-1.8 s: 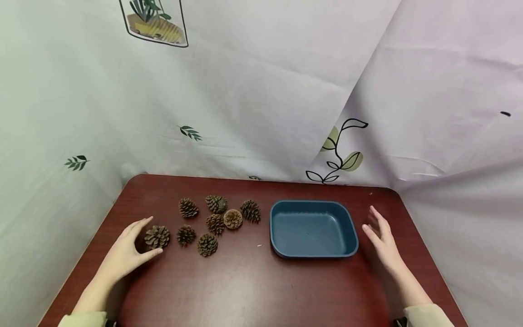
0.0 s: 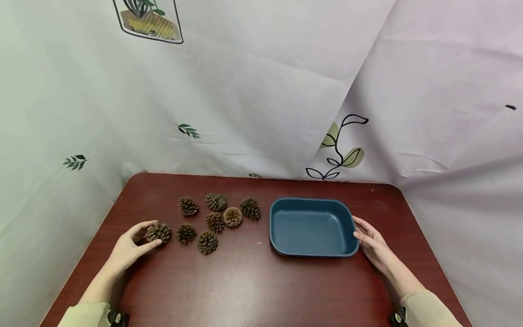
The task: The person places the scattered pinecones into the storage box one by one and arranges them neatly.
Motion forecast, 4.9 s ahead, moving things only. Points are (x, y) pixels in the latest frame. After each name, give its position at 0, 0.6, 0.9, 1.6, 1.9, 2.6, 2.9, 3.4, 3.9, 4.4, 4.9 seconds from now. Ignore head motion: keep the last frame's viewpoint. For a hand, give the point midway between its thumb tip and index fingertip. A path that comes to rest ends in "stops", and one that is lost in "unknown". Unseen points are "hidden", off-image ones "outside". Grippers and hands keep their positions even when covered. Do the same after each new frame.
brown pinecone: (159, 233) (156, 232) (162, 228) (203, 223) (222, 222) (266, 220) (280, 221) (291, 232) (290, 237) (289, 240) (289, 241)
left hand: (152, 233) (151, 231) (157, 227) (200, 222) (220, 222) (267, 220) (281, 222) (292, 236) (292, 243) (290, 246) (290, 240)

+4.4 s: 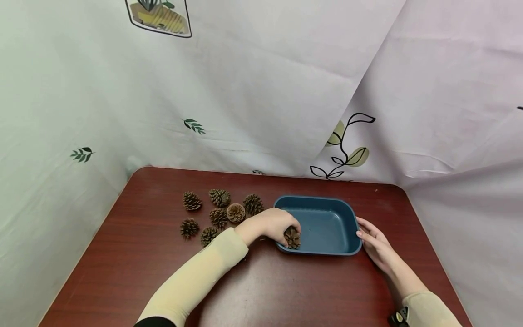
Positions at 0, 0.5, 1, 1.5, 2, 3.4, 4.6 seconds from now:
left hand: (293, 244) (293, 238) (285, 221) (253, 210) (213, 212) (184, 228) (187, 219)

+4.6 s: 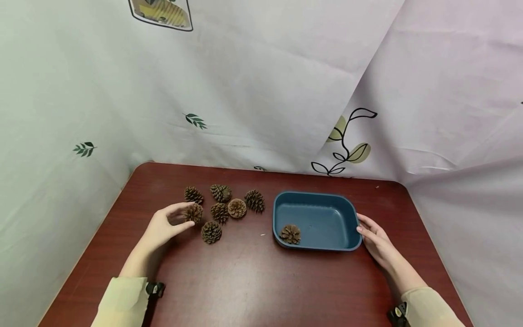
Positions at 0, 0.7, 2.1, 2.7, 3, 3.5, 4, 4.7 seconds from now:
reddish-brown pinecone: (193, 213) (219, 209) (279, 211) (303, 219) (311, 225) (311, 233) (308, 235) (305, 234)
left hand: (188, 214) (214, 209) (276, 212) (303, 221) (312, 228) (313, 238) (310, 241) (307, 241)

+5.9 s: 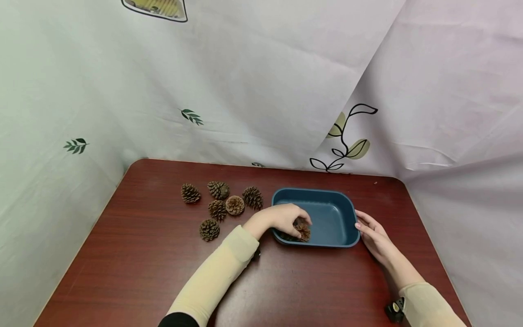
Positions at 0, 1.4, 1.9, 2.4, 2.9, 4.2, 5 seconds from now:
left hand: (304, 234) (288, 218) (263, 212) (233, 214) (215, 218) (207, 229) (214, 228)

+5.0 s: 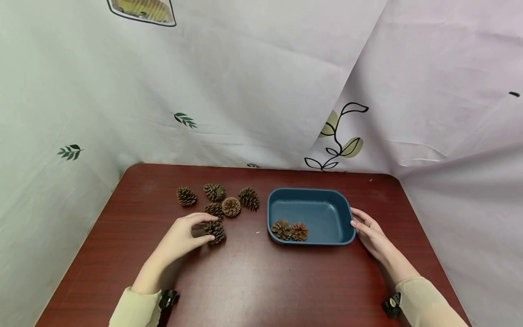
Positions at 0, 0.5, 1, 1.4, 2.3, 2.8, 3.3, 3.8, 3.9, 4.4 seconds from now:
dark brown pinecone: (214, 232) (231, 230) (252, 229) (274, 230) (314, 225) (321, 226) (318, 228) stops
left hand: (210, 230) (229, 227) (253, 229) (275, 229) (320, 226) (325, 228) (324, 231) (323, 234) stops

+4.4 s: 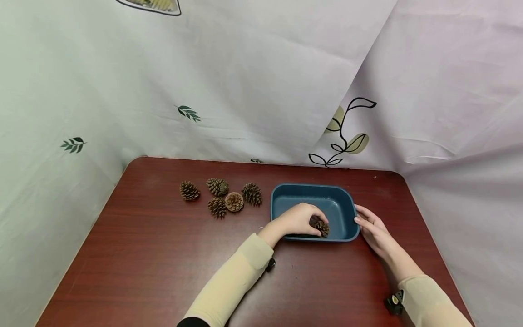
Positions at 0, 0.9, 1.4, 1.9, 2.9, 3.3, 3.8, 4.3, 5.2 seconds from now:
left hand: (323, 232) (325, 231) (319, 220) (300, 202) (238, 176) (210, 172) (186, 177) (180, 182) (183, 187)

